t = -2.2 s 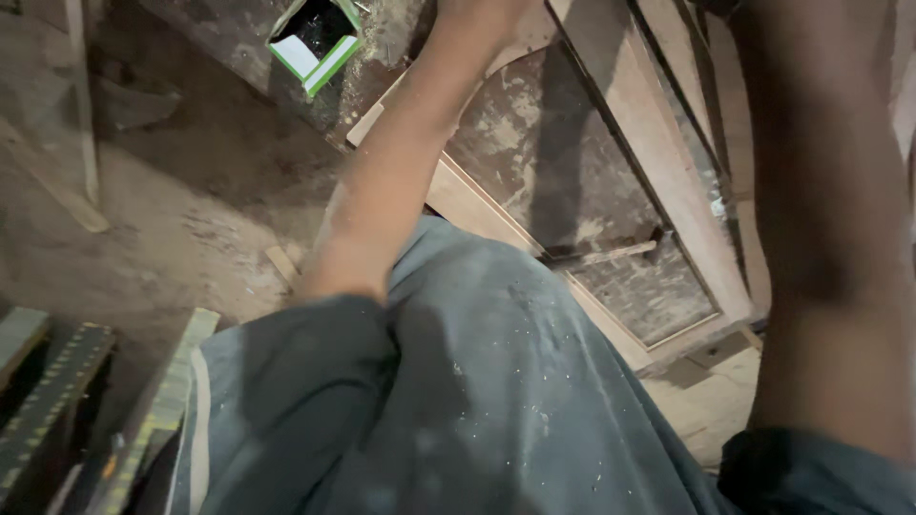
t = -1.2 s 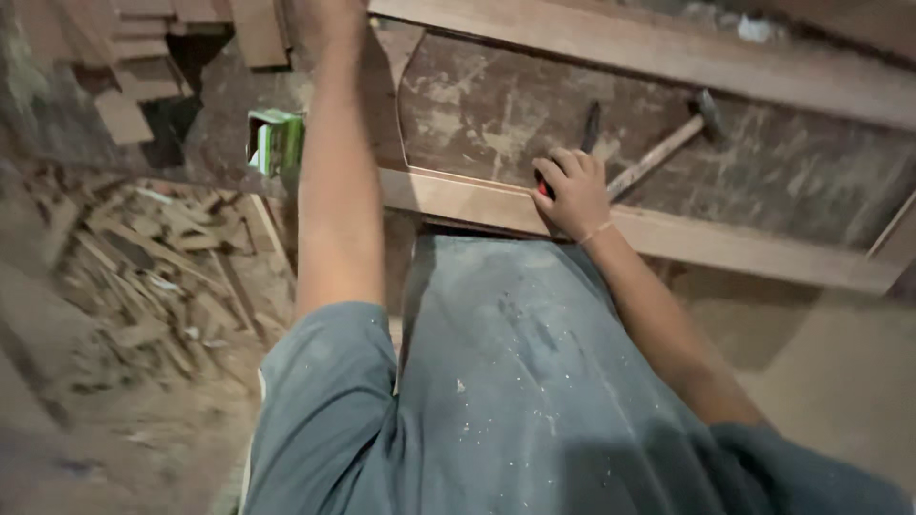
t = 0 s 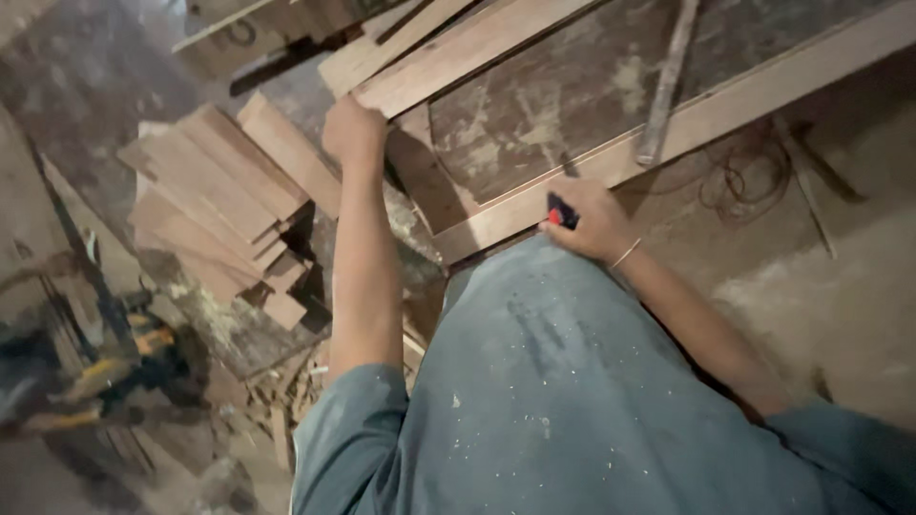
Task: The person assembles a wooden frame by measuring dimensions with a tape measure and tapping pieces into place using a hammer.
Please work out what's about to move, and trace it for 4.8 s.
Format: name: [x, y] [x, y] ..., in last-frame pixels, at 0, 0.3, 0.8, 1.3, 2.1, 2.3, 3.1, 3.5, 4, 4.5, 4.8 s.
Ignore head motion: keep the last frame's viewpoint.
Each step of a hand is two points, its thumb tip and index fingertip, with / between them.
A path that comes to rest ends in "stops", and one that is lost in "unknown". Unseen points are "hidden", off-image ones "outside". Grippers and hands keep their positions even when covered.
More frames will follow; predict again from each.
black and red tape measure: [561, 213] [560, 226] [659, 257] [655, 279] [656, 265] [659, 256] [654, 254] [649, 253] [660, 252] [669, 243] [663, 239]
left hand: [368, 109]/[359, 108] [507, 187]/[513, 181] [545, 155]/[532, 158] [513, 45]/[512, 29] [500, 64]/[505, 51] [496, 63]/[499, 47] [491, 61]/[493, 44] [492, 59]/[493, 46] [489, 52]/[489, 38] stops
right hand: [546, 225]/[551, 184] [549, 246]/[555, 196] [634, 268]/[645, 236] [645, 274]/[641, 258] [647, 256]/[645, 243] [651, 249]/[648, 236] [647, 245]/[643, 233] [642, 246]/[639, 233] [651, 245]/[648, 230] [662, 237]/[657, 224] [659, 231]/[654, 220]

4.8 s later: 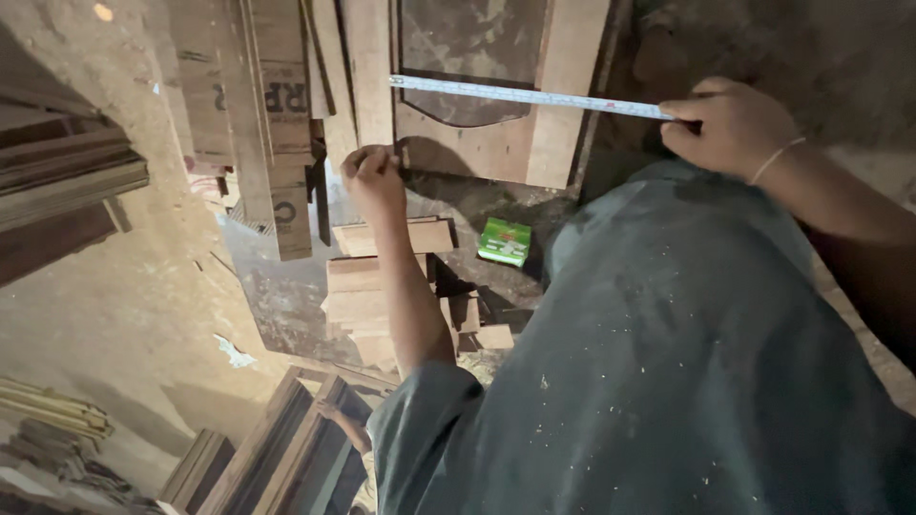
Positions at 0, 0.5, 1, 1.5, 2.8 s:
black and red tape measure: [690, 124] [685, 111] [679, 113] [677, 108] outside
left hand: [390, 159]/[383, 152] [386, 161]/[378, 156] [382, 164]/[376, 159] [386, 168]/[377, 163] [382, 141]/[366, 134]
right hand: [672, 129]/[668, 107] [668, 116]/[663, 98] [663, 119]/[657, 99] [662, 114]/[657, 95] outside

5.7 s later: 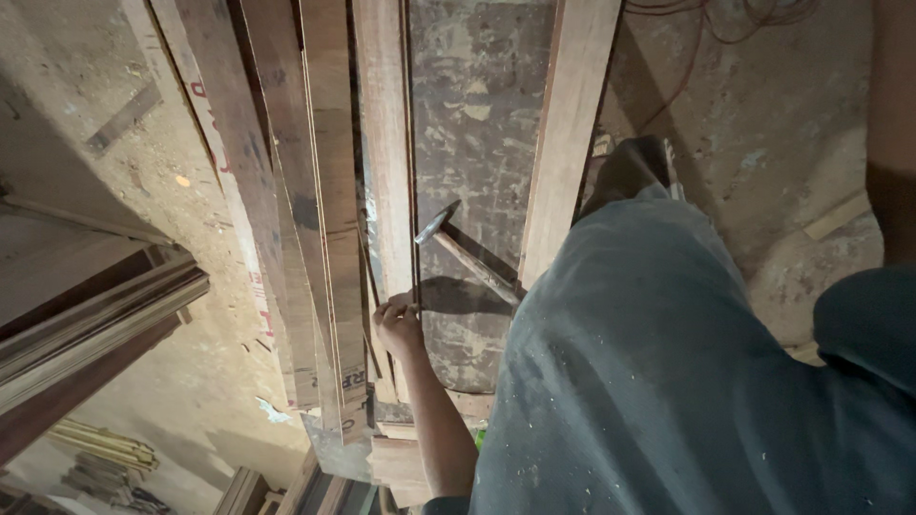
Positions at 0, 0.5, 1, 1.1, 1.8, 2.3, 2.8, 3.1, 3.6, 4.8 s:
black and red tape measure: hidden hidden hidden outside [424, 330] [521, 382] [529, 364] [521, 369] [510, 375] [509, 370]
left hand: [411, 308]/[403, 309] [420, 305]/[411, 304] [422, 295]/[416, 289] [419, 286]/[410, 284] [408, 326]/[414, 306] [493, 376]/[504, 367] [499, 360]/[510, 348] [488, 363]/[503, 353] [481, 373]/[496, 363] [481, 369]/[495, 358]

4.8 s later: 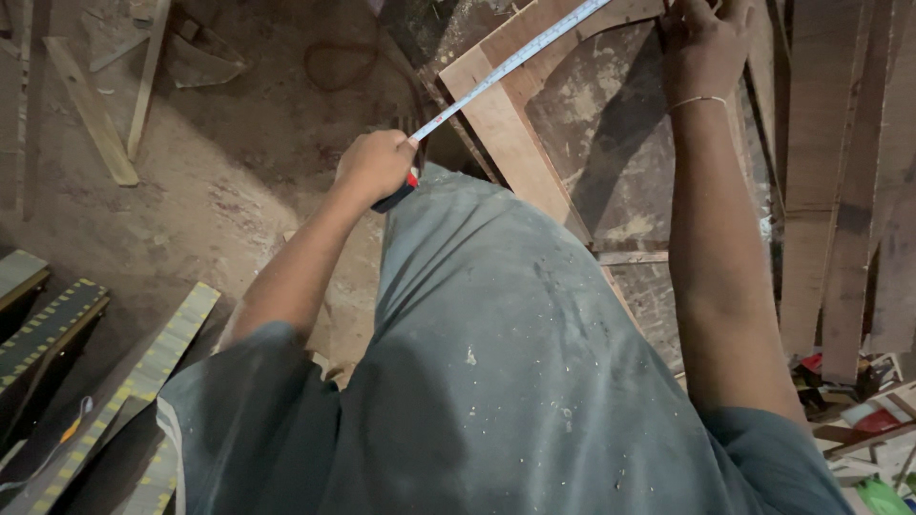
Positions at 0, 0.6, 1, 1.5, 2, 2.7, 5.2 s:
black and red tape measure: [396, 190] [397, 193] [394, 194] [568, 159] [727, 225] outside [566, 175]
left hand: [414, 140]/[406, 159] [414, 142]/[406, 158] [413, 145]/[404, 162] [560, 126]/[569, 127] [465, 116]/[466, 114] [421, 94]/[427, 94] unknown
right hand: [684, 25]/[681, 11] [678, 28]/[674, 8] [670, 24]/[678, 1] [542, 185]/[582, 113] [704, 234]/[722, 181] outside [561, 187]/[586, 125]

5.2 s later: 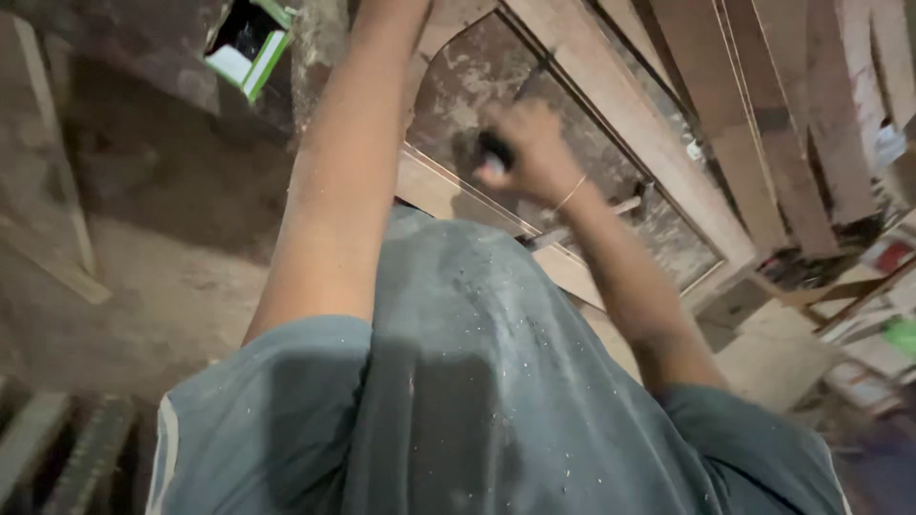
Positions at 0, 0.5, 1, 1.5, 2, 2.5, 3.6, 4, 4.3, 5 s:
black and red tape measure: [495, 150] [453, 161] [460, 167] stops
wooden-handled hammer: [608, 213] [608, 213] [608, 213] [608, 213] [608, 213] [608, 213] [608, 213] [561, 223] [576, 223] [439, 26]
small green cardboard box: [249, 47] [249, 47] [249, 47] [249, 47] outside outside outside stops
right hand: [481, 178]/[479, 110] [456, 195]/[463, 138] [502, 76]/[519, 18] [501, 80]/[519, 20] [525, 82]/[532, 54] [531, 74]/[539, 28] [483, 102]/[501, 45] [543, 211]/[569, 213] [553, 217]/[569, 218] [458, 113]/[465, 41]

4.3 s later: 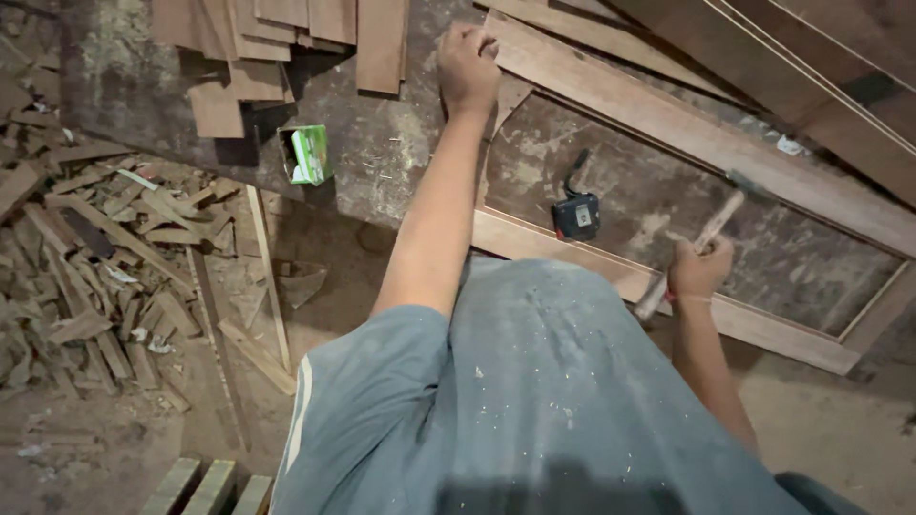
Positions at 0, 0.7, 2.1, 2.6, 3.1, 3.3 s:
wooden-handled hammer: [707, 236] [535, 96] [538, 73] [530, 78] [529, 23] [520, 48]
left hand: [492, 46]/[488, 40] [491, 48]/[487, 40] [505, 53]/[466, 7] [502, 51]/[461, 6] [508, 45]/outside [507, 44]/outside
right hand: [680, 235]/[699, 234] [560, 157]/[555, 102] [558, 148]/[555, 93] [557, 139]/[550, 86] [559, 109]/[543, 47] [560, 111]/[527, 51]

